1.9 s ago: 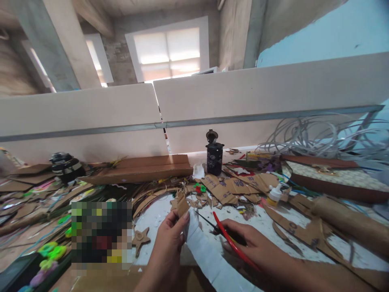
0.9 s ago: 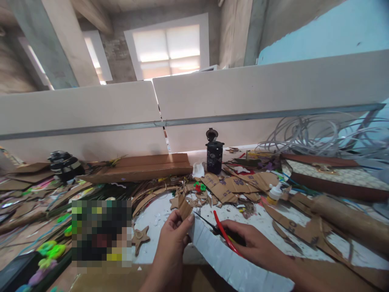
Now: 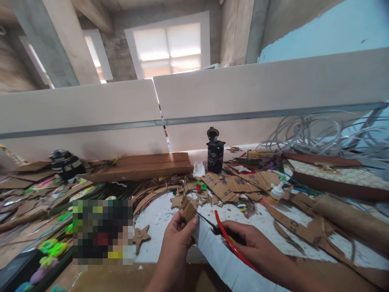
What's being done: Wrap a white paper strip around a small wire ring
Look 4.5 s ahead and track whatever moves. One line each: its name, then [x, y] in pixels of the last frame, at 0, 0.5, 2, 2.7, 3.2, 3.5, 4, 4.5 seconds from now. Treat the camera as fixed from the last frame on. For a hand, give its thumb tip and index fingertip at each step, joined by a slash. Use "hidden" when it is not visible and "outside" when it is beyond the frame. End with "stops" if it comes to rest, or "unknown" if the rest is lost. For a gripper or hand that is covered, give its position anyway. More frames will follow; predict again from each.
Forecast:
curved cardboard piece covered in white strips: [224, 261] [223, 262] [217, 256] [211, 254] [205, 256] [205, 258] [203, 266] [199, 265]
red and yellow handled scissors: [224, 234] [223, 235] [226, 235] [223, 235] [230, 228] [233, 224] hidden hidden
left hand: [201, 217]/[193, 215] [200, 215]/[194, 208] [199, 217]/[193, 215] [199, 216]/[195, 212] [193, 213]/[188, 212] [194, 213]/[193, 206] [205, 231]/[205, 217] [207, 231]/[206, 222]
right hand: [220, 239]/[209, 236] [219, 239]/[208, 235] [221, 241]/[215, 240] [218, 242]/[213, 243] [226, 235]/[224, 237] [241, 227]/[229, 214] [209, 224]/[204, 225] [208, 228]/[212, 230]

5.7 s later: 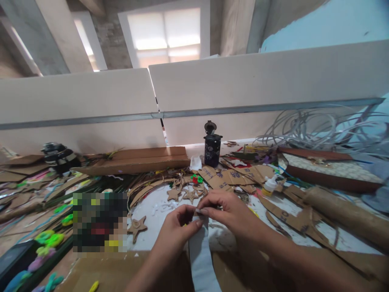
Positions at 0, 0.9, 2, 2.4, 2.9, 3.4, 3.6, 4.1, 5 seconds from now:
curved cardboard piece covered in white strips: [201, 255] [202, 256] [206, 260] [207, 260] [209, 260] [203, 256] [198, 253] [194, 248] [194, 245]
left hand: [207, 222]/[202, 216] [203, 220]/[198, 217] [205, 221]/[205, 221] [206, 222]/[205, 221] [204, 218]/[206, 220] [197, 215]/[197, 214] [193, 212]/[193, 212] stops
right hand: [201, 211]/[198, 214] [206, 215]/[203, 214] [207, 215]/[206, 217] [206, 215]/[207, 217] [206, 215]/[206, 218] [212, 207]/[207, 209] [210, 205]/[209, 207] [206, 209]/[208, 211] [203, 210]/[201, 207]

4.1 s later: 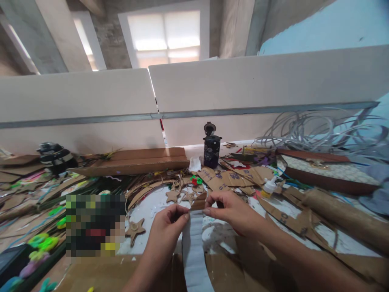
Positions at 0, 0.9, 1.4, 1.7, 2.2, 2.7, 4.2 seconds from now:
curved cardboard piece covered in white strips: [194, 251] [193, 249] [195, 252] [194, 253] [188, 266] outside [171, 273]
left hand: [191, 215]/[191, 215] [194, 214]/[191, 214] [199, 213]/[195, 218] [201, 215]/[194, 223] [193, 214]/[187, 221] [201, 233]/[196, 236] [148, 234]/[143, 228]
right hand: [206, 212]/[208, 214] [203, 212]/[200, 209] [202, 216]/[198, 214] [201, 218]/[198, 217] [208, 199]/[203, 189] unknown

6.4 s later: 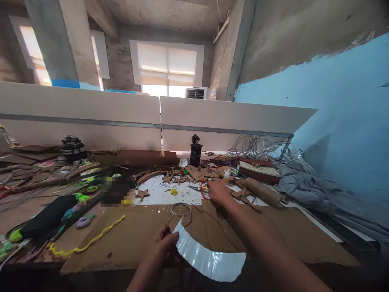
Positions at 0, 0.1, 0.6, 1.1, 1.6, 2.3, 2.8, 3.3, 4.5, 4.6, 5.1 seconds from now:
curved cardboard piece covered in white strips: [207, 260] [210, 270] outside outside outside outside outside outside outside outside outside
red and yellow handled scissors: [204, 191] [207, 191] [242, 230] outside outside outside outside outside outside outside [227, 247]
thin white tape ring: [181, 214] [181, 221] [176, 237] stops
left hand: [181, 232]/[177, 231] [182, 241]/[180, 239] [181, 278]/[176, 282] [181, 283]/[178, 281] [189, 287]/[185, 287] [186, 278]/[185, 288] [189, 278]/[187, 288] [189, 276]/[187, 289] [173, 274]/[174, 277] [173, 274]/[174, 276] [175, 274]/[174, 285]
right hand: [207, 189]/[207, 185] [207, 189]/[208, 184] [254, 255]/[238, 231] outside outside outside outside outside outside outside [232, 253]/[225, 233]

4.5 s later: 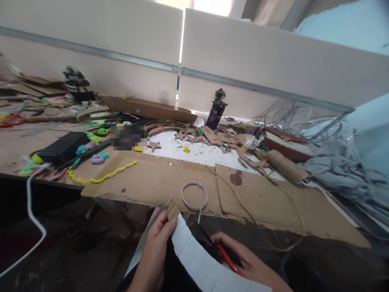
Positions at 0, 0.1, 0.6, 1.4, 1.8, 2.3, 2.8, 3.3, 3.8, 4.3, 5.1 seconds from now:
curved cardboard piece covered in white strips: [204, 264] [204, 266] [187, 258] [179, 257] [176, 254] [188, 249] [186, 254] [184, 257] [183, 257] [184, 258] [186, 255]
red and yellow handled scissors: [221, 251] [221, 253] [238, 206] [239, 196] stops
left hand: [180, 216]/[180, 217] [181, 216]/[181, 217] [183, 217]/[180, 223] [183, 227]/[180, 217] [181, 223]/[174, 218] [188, 218]/[188, 212] [189, 221]/[192, 219] [187, 222]/[190, 219] [188, 224]/[190, 218] [189, 226]/[192, 219] [188, 218]/[195, 223]
right hand: [218, 267]/[209, 249] [218, 270]/[209, 252] [241, 211]/[236, 193] [202, 208]/[191, 210] [200, 209]/[197, 214] [194, 209]/[194, 213] [192, 209]/[190, 215] [193, 210]/[190, 215] [192, 211]/[191, 215] [192, 212]/[191, 215] [194, 214]/[192, 218]

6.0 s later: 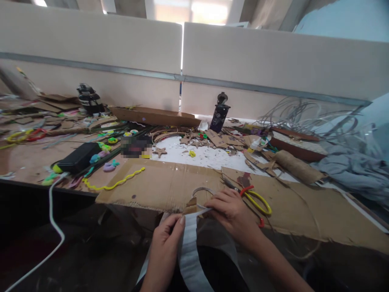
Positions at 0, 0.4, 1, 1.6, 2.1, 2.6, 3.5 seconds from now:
curved cardboard piece covered in white strips: [190, 253] [185, 250] [179, 238] [176, 240] [182, 257] [184, 255] [181, 253]
red and yellow handled scissors: [252, 199] [252, 199] [246, 198] [254, 203] [262, 226] [240, 252] [219, 249]
thin white tape ring: [204, 199] [210, 193] stops
left hand: [186, 218]/[191, 220] [180, 214]/[183, 218] [177, 217]/[174, 214] [176, 219]/[172, 215] [181, 219]/[178, 221] [183, 215]/[181, 216] [183, 210]/[178, 212]
right hand: [209, 208]/[205, 210] [213, 201]/[211, 204] [247, 198]/[240, 189] [260, 213]/[253, 194] [255, 235]/[246, 216] [235, 265]/[223, 236] [212, 257]/[205, 238]

